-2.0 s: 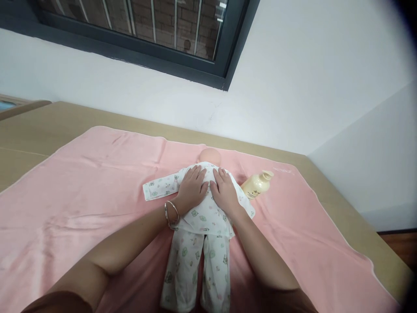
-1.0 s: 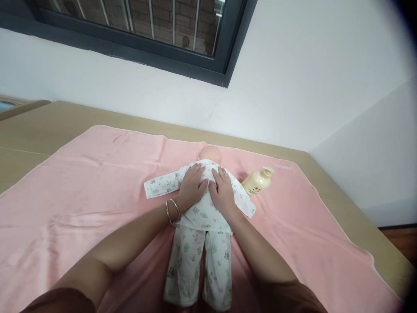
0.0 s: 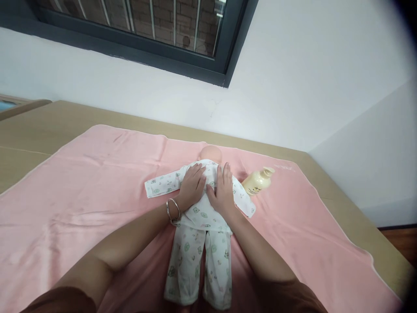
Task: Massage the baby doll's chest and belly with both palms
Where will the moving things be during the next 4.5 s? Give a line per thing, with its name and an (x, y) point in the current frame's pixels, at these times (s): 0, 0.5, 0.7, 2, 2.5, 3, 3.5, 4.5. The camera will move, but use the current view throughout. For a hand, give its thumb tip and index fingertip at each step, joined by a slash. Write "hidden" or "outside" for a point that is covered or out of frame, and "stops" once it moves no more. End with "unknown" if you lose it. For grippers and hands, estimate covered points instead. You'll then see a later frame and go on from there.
right hand: (210, 184)/(218, 166) (209, 185)/(210, 170) (209, 184)/(209, 171) (209, 184)/(209, 171) (209, 184)/(209, 171) (209, 184)/(209, 171) (212, 185)/(221, 166) (210, 185)/(208, 169)

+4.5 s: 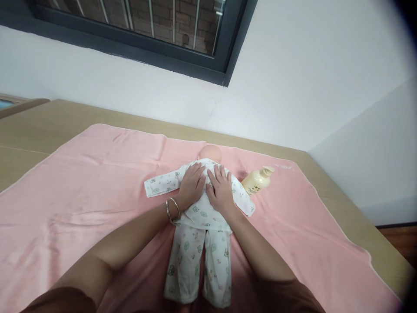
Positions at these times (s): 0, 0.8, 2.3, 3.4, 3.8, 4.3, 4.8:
left hand: (204, 176)/(207, 167) (204, 176)/(207, 168) (204, 176)/(207, 168) (241, 160)/(251, 160) (243, 161)/(254, 165) (216, 165)/(232, 169) (203, 157)/(218, 159)
right hand: (209, 184)/(208, 169) (207, 184)/(206, 170) (212, 187)/(205, 171) (268, 175)/(264, 162) (263, 171)/(262, 166) (260, 171)/(262, 167) (257, 171)/(261, 167)

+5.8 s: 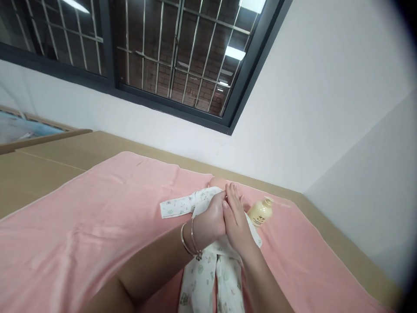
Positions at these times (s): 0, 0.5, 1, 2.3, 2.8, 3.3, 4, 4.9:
left hand: (230, 187)/(240, 192) (230, 194)/(246, 196) (251, 216)/(248, 200) (223, 212)/(244, 209) (236, 203)/(250, 195) unknown
right hand: (225, 201)/(228, 183) (230, 228)/(241, 196) (258, 208)/(253, 191) (213, 250)/(220, 236) (212, 251)/(236, 217) (226, 255)/(234, 210) (220, 204)/(217, 193) (215, 210)/(211, 197)

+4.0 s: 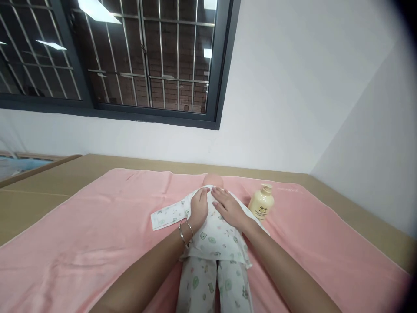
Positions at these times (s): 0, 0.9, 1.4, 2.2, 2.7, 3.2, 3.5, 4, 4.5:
baby doll in white patterned pajamas: (214, 229) (212, 229) (214, 228) (215, 228) (214, 229) (214, 230) (214, 230) (215, 226) (216, 220)
left hand: (205, 191)/(212, 191) (203, 191)/(210, 192) (204, 191)/(211, 192) (204, 192)/(212, 192) (204, 191)/(211, 192) (208, 194)/(213, 192) (209, 195)/(213, 192) (211, 197)/(216, 195) (215, 198)/(219, 195)
right hand: (214, 204)/(209, 193) (209, 212)/(203, 198) (210, 207)/(207, 194) unknown

